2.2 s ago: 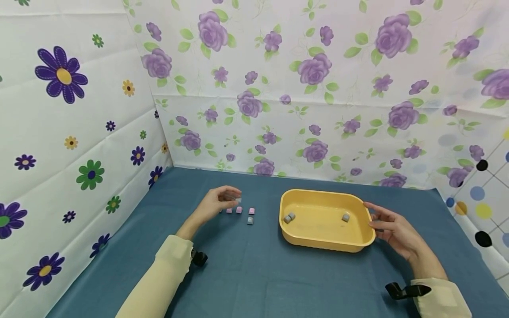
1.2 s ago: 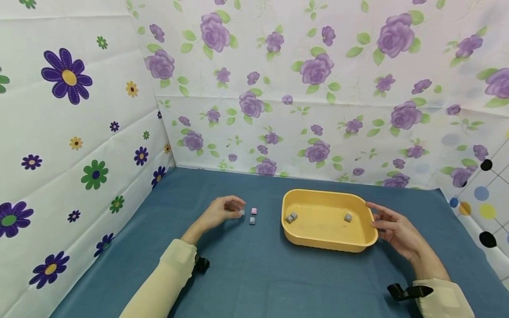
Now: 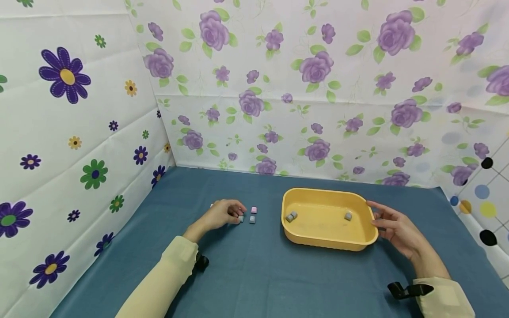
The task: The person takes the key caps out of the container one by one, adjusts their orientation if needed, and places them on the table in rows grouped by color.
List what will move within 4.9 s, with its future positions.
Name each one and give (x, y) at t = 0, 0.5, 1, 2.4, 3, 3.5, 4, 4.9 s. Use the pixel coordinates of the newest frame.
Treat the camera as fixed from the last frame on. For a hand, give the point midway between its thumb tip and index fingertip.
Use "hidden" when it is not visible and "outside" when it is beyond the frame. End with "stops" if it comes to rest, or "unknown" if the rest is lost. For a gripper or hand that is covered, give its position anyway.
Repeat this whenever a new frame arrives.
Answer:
left hand: (241, 214) (242, 207) (260, 197) (293, 193) (302, 194) (303, 196) (307, 199) (312, 203)

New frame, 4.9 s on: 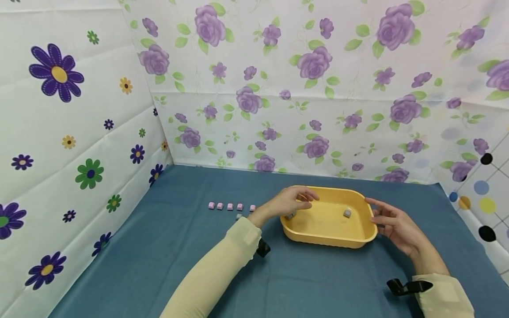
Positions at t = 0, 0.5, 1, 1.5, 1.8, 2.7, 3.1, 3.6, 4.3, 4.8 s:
gray key cap: (293, 214) (299, 217) (304, 220) hidden hidden hidden hidden (312, 207) (284, 199) (268, 203)
left hand: (311, 201) (313, 204) (316, 207) (310, 219) (313, 220) (317, 218) (320, 211) (313, 203) (284, 195) (269, 199)

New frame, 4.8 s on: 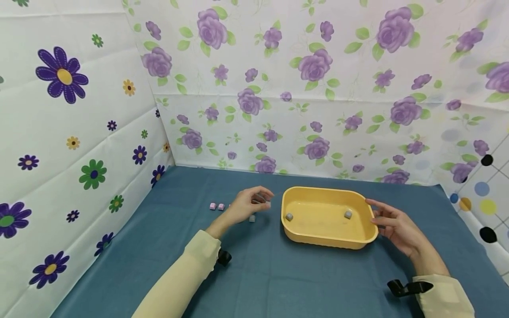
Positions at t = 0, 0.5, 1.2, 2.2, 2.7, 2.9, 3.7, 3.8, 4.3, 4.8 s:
gray key cap: (269, 204) (261, 206) (248, 210) (229, 216) stops
left hand: (270, 199) (262, 202) (249, 206) (232, 213) (232, 213) (230, 213) (239, 205) (244, 203) (265, 201) (279, 200)

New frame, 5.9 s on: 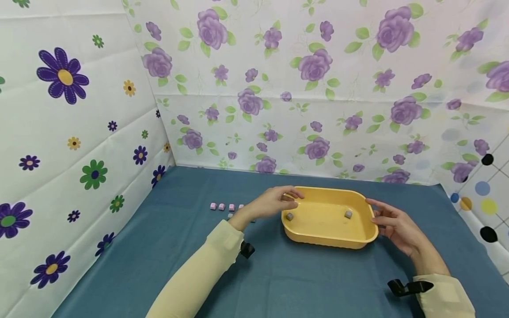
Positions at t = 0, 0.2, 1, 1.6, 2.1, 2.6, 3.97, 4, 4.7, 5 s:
gray key cap: (289, 216) (289, 216) hidden hidden (311, 228) hidden hidden hidden hidden hidden
left hand: (297, 200) (301, 201) (312, 206) (316, 208) (318, 211) (313, 227) (318, 209) (317, 209) (302, 206) (298, 206)

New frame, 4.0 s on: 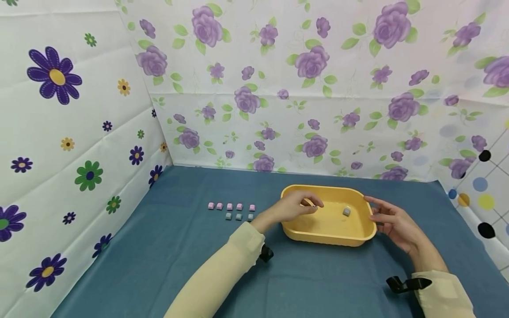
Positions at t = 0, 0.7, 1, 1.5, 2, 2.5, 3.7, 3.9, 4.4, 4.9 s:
gray key cap: hidden hidden hidden (286, 205) (270, 203) (253, 205) (220, 210) (219, 212) stops
left hand: (315, 207) (300, 204) (296, 204) (285, 203) (270, 202) (252, 204) (220, 208) (219, 209) (217, 214) (217, 213)

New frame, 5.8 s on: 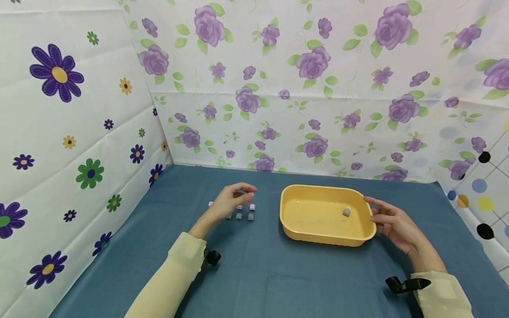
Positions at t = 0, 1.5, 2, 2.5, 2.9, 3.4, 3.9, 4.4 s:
left hand: (251, 192) (312, 185) (327, 186) (342, 188) (345, 191) (347, 203) (345, 209) (345, 218)

